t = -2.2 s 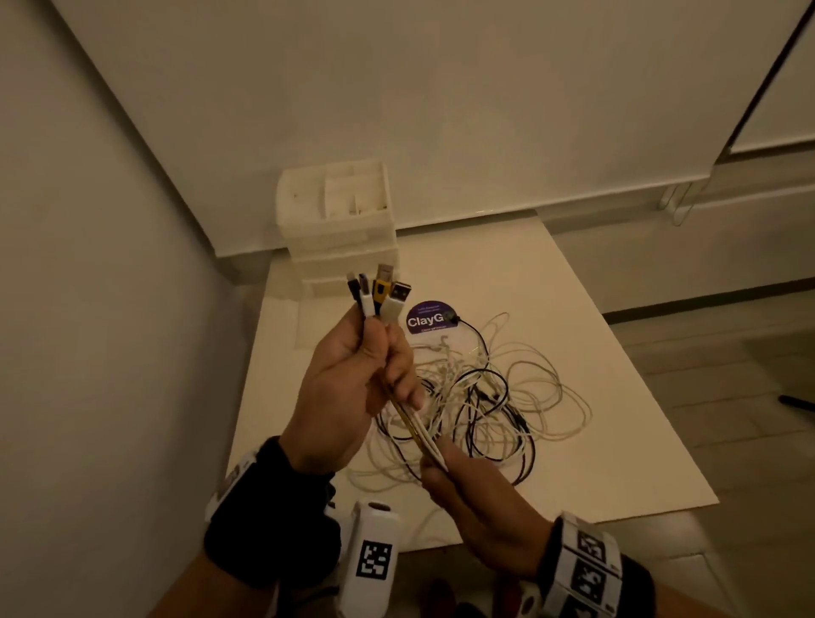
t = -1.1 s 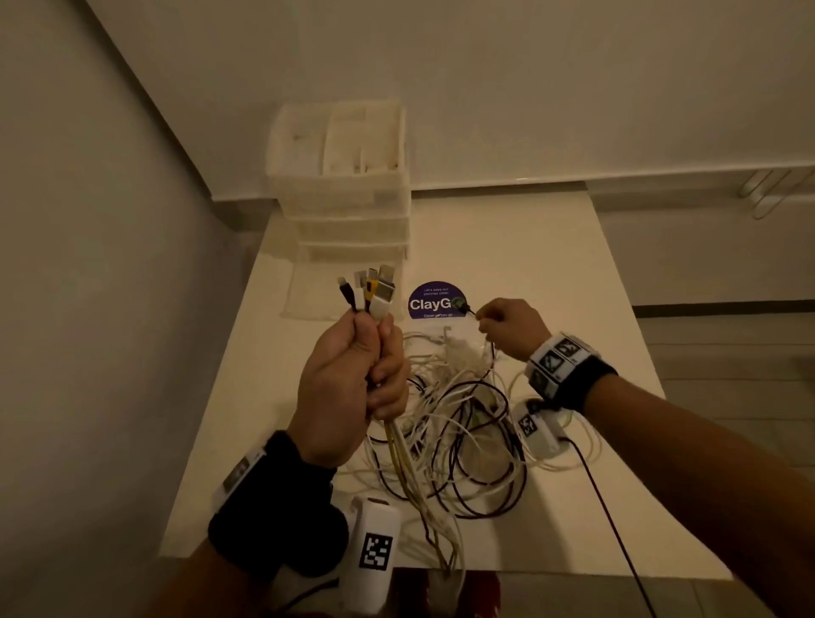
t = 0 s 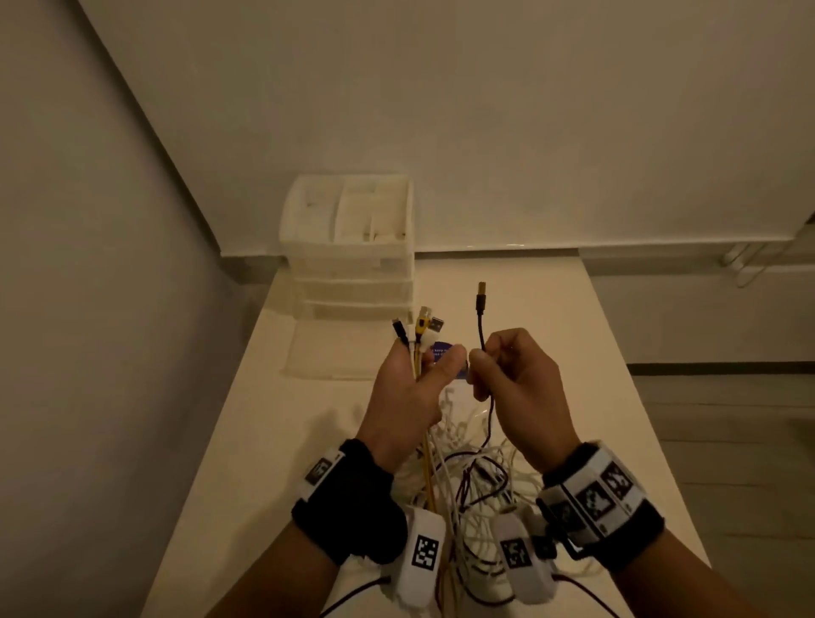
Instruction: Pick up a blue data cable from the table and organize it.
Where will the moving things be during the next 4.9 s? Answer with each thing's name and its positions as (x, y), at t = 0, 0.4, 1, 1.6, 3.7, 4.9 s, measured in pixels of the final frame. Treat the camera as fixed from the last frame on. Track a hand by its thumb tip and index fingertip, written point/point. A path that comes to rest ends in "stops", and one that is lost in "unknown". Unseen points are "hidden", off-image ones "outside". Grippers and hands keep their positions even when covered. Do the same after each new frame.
bundle of data cables: (420, 389) (425, 399) (279, 357) (420, 391) (364, 471) (396, 478)
dark blue data cable: (489, 427) (439, 488) (438, 429) (490, 459) outside outside
left hand: (459, 347)/(438, 363) (439, 331)/(464, 354) (305, 263)/(336, 306) (452, 327)/(465, 351) (390, 402)/(357, 451) (404, 497)/(377, 544)
right hand: (477, 352)/(483, 359) (431, 398)/(445, 406) (463, 412)/(481, 450) (498, 395)/(479, 426) outside/(606, 589) outside

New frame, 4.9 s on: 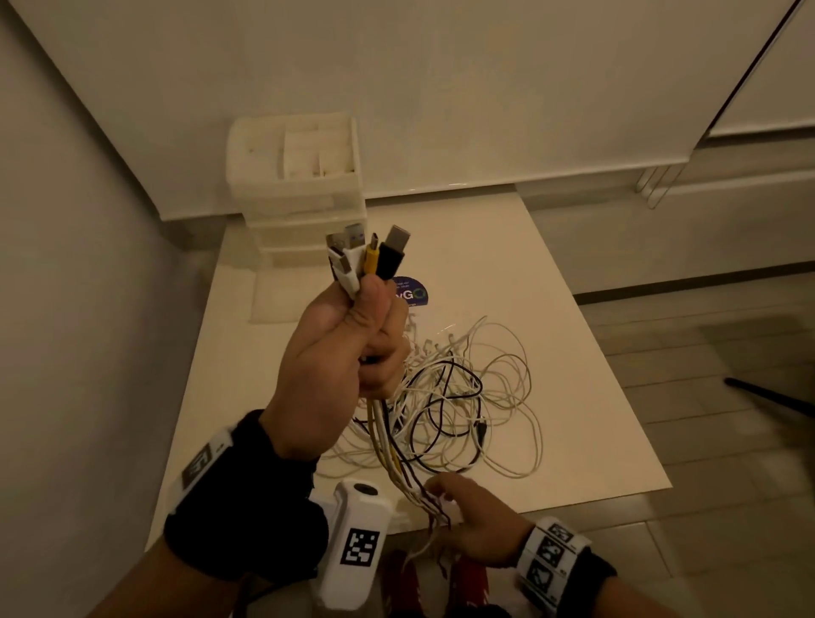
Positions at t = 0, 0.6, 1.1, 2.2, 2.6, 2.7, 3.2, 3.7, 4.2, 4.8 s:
bundle of data cables: (372, 344) (364, 330) (359, 317) (376, 267) (389, 263) (389, 263) (312, 181) (413, 262) (288, 198) (401, 253)
dark blue data cable: (414, 478) (413, 453) (404, 440) hidden hidden hidden hidden hidden hidden hidden
dark blue data cable: (448, 470) (446, 467) (438, 468) (411, 347) (409, 337) (409, 339) (411, 307) (417, 334) (433, 261) (439, 307)
left hand: (381, 280)/(364, 334) (379, 262)/(364, 324) (377, 254)/(355, 311) (421, 242)/(413, 257) (420, 223)/(422, 227) (426, 217)/(419, 238) (269, 99)/(310, 148) (457, 269)/(458, 248) (312, 140)/(323, 165) (422, 241)/(438, 225)
right hand: (429, 532)/(425, 500) (475, 448)/(484, 445) (469, 439)/(473, 443) (401, 268)/(399, 290) (405, 274)/(412, 294) (404, 262)/(400, 275) (415, 309)/(415, 346) (436, 244)/(437, 280) (458, 273)/(445, 308) (440, 224)/(446, 269)

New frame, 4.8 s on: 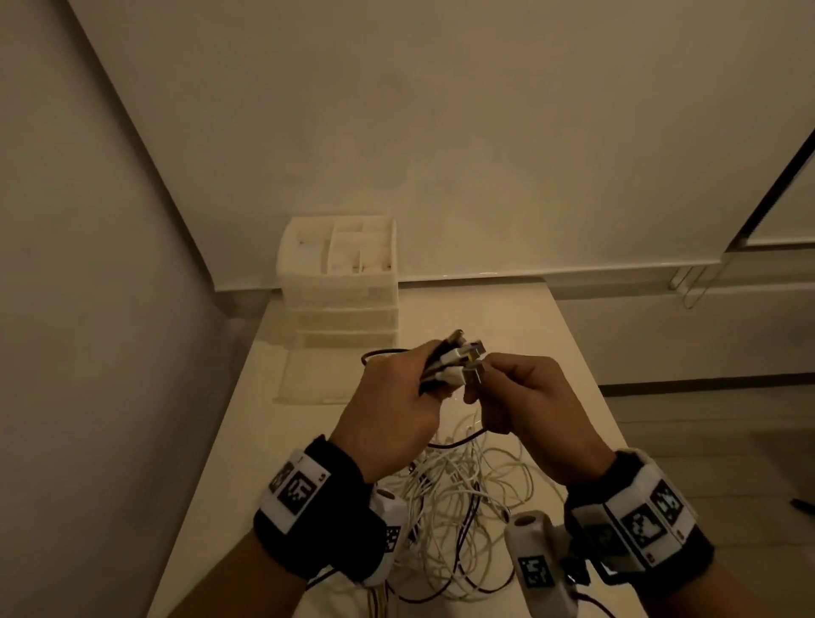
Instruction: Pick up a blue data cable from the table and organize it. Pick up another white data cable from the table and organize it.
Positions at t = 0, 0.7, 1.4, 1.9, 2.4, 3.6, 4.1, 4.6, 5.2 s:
bundle of data cables: (430, 382) (322, 338) (328, 333) (338, 393) (348, 439) (395, 446) (424, 446) (431, 419) (430, 401)
dark blue data cable: (465, 440) (427, 374) (449, 379) (482, 480) outside (435, 576) (505, 580) (490, 538) (457, 534)
white data cable: hidden hidden hidden hidden hidden outside (557, 559) (566, 461) (468, 405)
left hand: (451, 373)/(468, 358) (349, 298)/(315, 245) (353, 280)/(359, 277) (391, 353)/(390, 354) (370, 380)/(352, 417) (434, 427)/(391, 436) (433, 374)/(419, 417) (462, 367)/(439, 389) (435, 338)/(458, 378)
right hand: (469, 362)/(473, 404) (447, 388)/(449, 418) (478, 412)/(463, 446) (544, 563)/(530, 577) outside outside (528, 557)/(539, 568) (544, 436)/(542, 455) (460, 413)/(465, 424)

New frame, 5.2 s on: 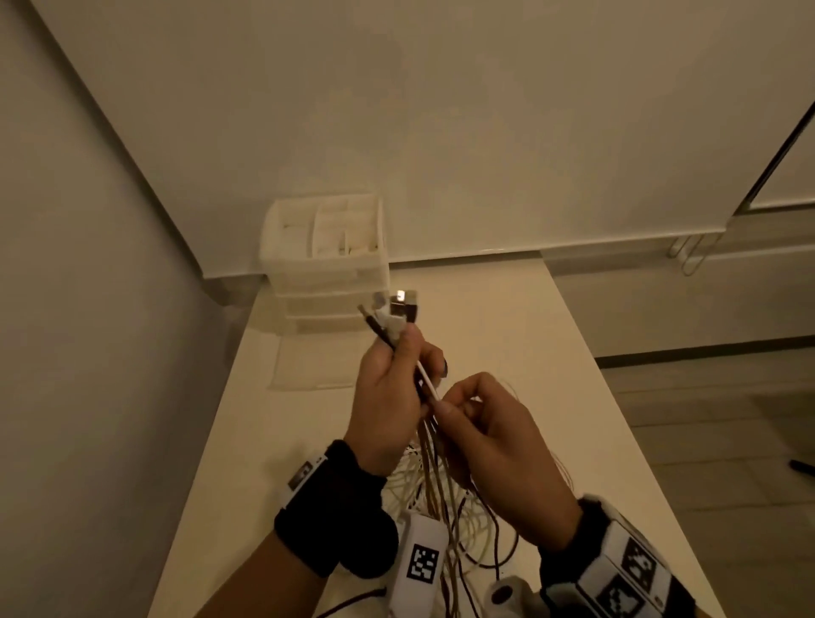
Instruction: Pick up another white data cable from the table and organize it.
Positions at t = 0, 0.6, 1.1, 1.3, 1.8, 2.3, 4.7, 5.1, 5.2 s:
bundle of data cables: (410, 389) (360, 376) (407, 387) (328, 336) (431, 401) (403, 386) (232, 362) (257, 385) (284, 408)
dark blue data cable: (439, 523) (406, 520) (445, 537) (426, 502) (432, 582) (435, 557) (354, 506) (351, 568) (357, 595)
white data cable: (436, 398) (430, 441) (457, 394) (418, 380) (492, 413) (487, 410) (538, 534) outside outside
left hand: (413, 323)/(439, 363) (415, 352)/(407, 359) (440, 349)/(441, 376) (351, 269)/(361, 301) (462, 387)/(470, 379) (439, 353)/(447, 355) (265, 301)/(242, 341) (293, 329)/(258, 373) (323, 353)/(283, 396)
right hand: (441, 400)/(446, 411) (469, 425)/(501, 464) (474, 384)/(461, 430) (466, 415)/(457, 449) (466, 376)/(457, 410) (471, 386)/(456, 416) unknown

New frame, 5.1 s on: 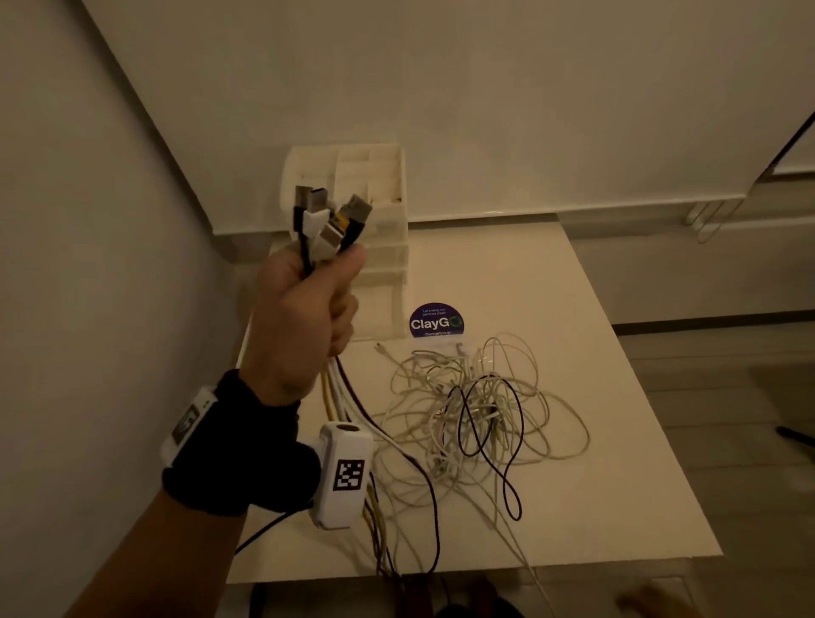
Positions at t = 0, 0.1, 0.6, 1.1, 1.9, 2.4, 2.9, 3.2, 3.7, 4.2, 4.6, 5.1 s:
bundle of data cables: (325, 306) (353, 327) (364, 407) (298, 456) (349, 424) (389, 409) (408, 379) (446, 355) (455, 346) (343, 295) (209, 232) (321, 241)
dark blue data cable: (420, 471) (430, 492) hidden hidden hidden hidden hidden hidden hidden hidden hidden hidden
white data cable: (490, 522) (462, 536) (400, 518) hidden hidden hidden hidden hidden hidden hidden hidden hidden
white data cable: hidden hidden hidden hidden hidden (503, 423) (511, 402) (512, 339) (475, 347) (442, 369) (372, 335) (406, 341)
left hand: (358, 253)/(326, 293) (389, 276)/(354, 314) (380, 358)/(354, 387) (293, 437)/(288, 455) (361, 373)/(352, 388) (397, 365)/(383, 380) (427, 339)/(389, 358) (472, 304)/(451, 336) (473, 299)/(490, 323) (321, 228)/(339, 269) (185, 153)/(209, 211) (290, 153)/(314, 216)

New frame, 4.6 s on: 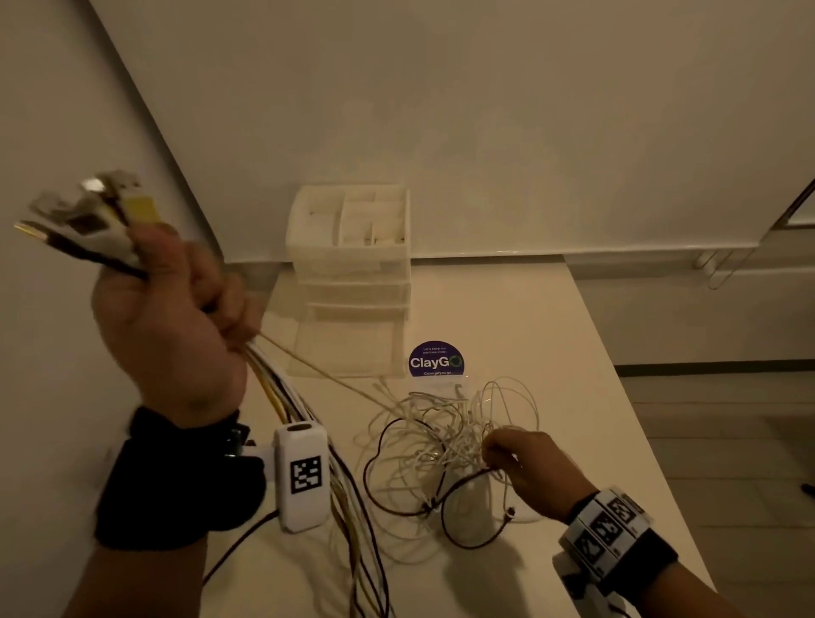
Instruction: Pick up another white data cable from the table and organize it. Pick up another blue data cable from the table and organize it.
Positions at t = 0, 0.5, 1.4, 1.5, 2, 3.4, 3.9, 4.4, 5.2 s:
bundle of data cables: (191, 296) (297, 312) (427, 373) (427, 371) (262, 324) (303, 372) (224, 431) (301, 488) (356, 456)
white data cable: (357, 391) (388, 402) (492, 368) (487, 369) (417, 329) (429, 360) outside outside hidden
tangled pile of cables: (443, 459) (443, 459) (474, 457) (475, 451) (451, 452) (443, 490) stops
left hand: (173, 221)/(192, 277) (271, 228)/(290, 288) (467, 358)/(467, 349) (455, 354)/(457, 340) (298, 266)/(281, 273) (343, 343)/(361, 337) (278, 385)/(244, 406) (331, 423)/(304, 454) (349, 441)/(322, 491)
right hand: (490, 450)/(486, 461) (375, 430)/(372, 427) (499, 360)/(497, 394) (500, 359)/(489, 392) (498, 368)/(503, 397) (403, 411)/(406, 311) outside outside/(573, 604) outside

